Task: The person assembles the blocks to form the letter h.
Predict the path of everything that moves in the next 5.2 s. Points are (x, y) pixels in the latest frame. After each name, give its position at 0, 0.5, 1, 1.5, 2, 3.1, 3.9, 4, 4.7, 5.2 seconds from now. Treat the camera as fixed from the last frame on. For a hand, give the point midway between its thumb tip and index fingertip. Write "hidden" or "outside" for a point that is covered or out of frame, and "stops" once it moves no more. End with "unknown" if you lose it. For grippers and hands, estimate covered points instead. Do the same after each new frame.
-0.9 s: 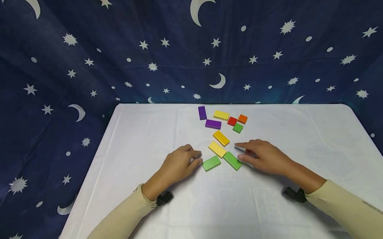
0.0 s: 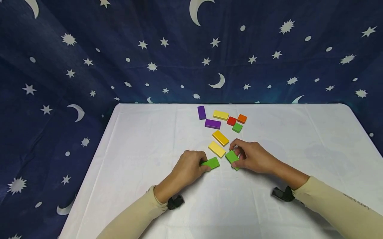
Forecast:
green rectangular block: (211, 163) (205, 158) (194, 159) stops
green rectangular block: (233, 159) (230, 151) (210, 136) (194, 137) (192, 141) stops
left hand: (210, 168) (206, 158) (195, 155) (190, 157) (191, 157) (190, 156) (190, 157) (190, 156) (188, 150) (193, 150)
right hand: (234, 160) (228, 150) (210, 133) (196, 133) (195, 139) (196, 142) (195, 142) (195, 142) (199, 135) (223, 130)

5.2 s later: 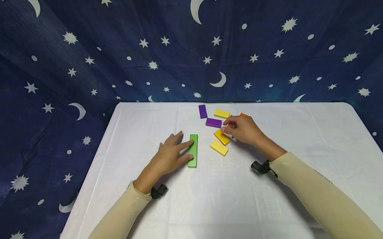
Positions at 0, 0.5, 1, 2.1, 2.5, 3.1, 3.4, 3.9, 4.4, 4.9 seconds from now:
golden yellow rectangular block: (222, 137) (221, 137) (224, 137) (223, 137) (222, 136) (212, 127) (205, 125) (197, 124) (195, 126) (194, 127)
right hand: (224, 129) (226, 138) (227, 137) (223, 137) (223, 138) (212, 124) (206, 122) (198, 121) (197, 122) (196, 124)

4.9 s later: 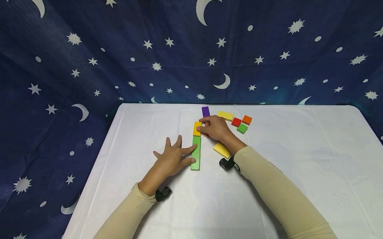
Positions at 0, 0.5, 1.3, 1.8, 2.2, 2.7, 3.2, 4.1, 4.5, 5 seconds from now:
pale yellow rectangular block: (222, 150) (222, 150) (222, 150) (222, 150) (222, 150) (222, 150) (222, 150) (224, 149) (220, 140) (214, 135)
right hand: (199, 126) (200, 127) (200, 127) (200, 128) (200, 127) (209, 120) (220, 146) (223, 148) (220, 137) (216, 132)

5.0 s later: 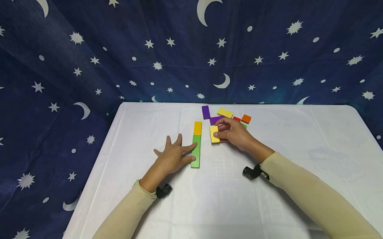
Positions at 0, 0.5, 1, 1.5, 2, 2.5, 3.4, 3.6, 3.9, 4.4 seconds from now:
pale yellow rectangular block: (214, 134) (210, 128) (204, 119) (197, 111) (200, 113) stops
right hand: (215, 131) (211, 124) (205, 114) (198, 107) (201, 109) (202, 110) (201, 114) stops

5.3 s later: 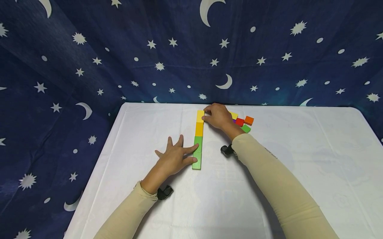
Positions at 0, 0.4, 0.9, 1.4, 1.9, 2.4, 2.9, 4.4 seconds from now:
purple rectangular block: hidden hidden (216, 109) (217, 109) (215, 110) (214, 111) (222, 108) (231, 155)
right hand: (204, 114) (204, 114) (215, 106) (220, 108) (220, 111) (218, 111) (224, 105) (232, 152)

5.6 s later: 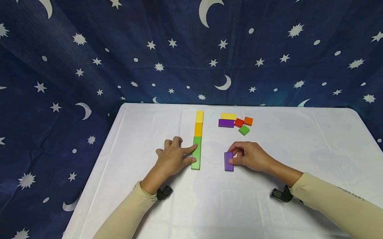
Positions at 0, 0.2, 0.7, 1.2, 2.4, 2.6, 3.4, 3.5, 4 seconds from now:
right hand: (231, 160) (231, 160) (232, 160) (232, 160) (232, 160) (232, 156) (232, 122) stops

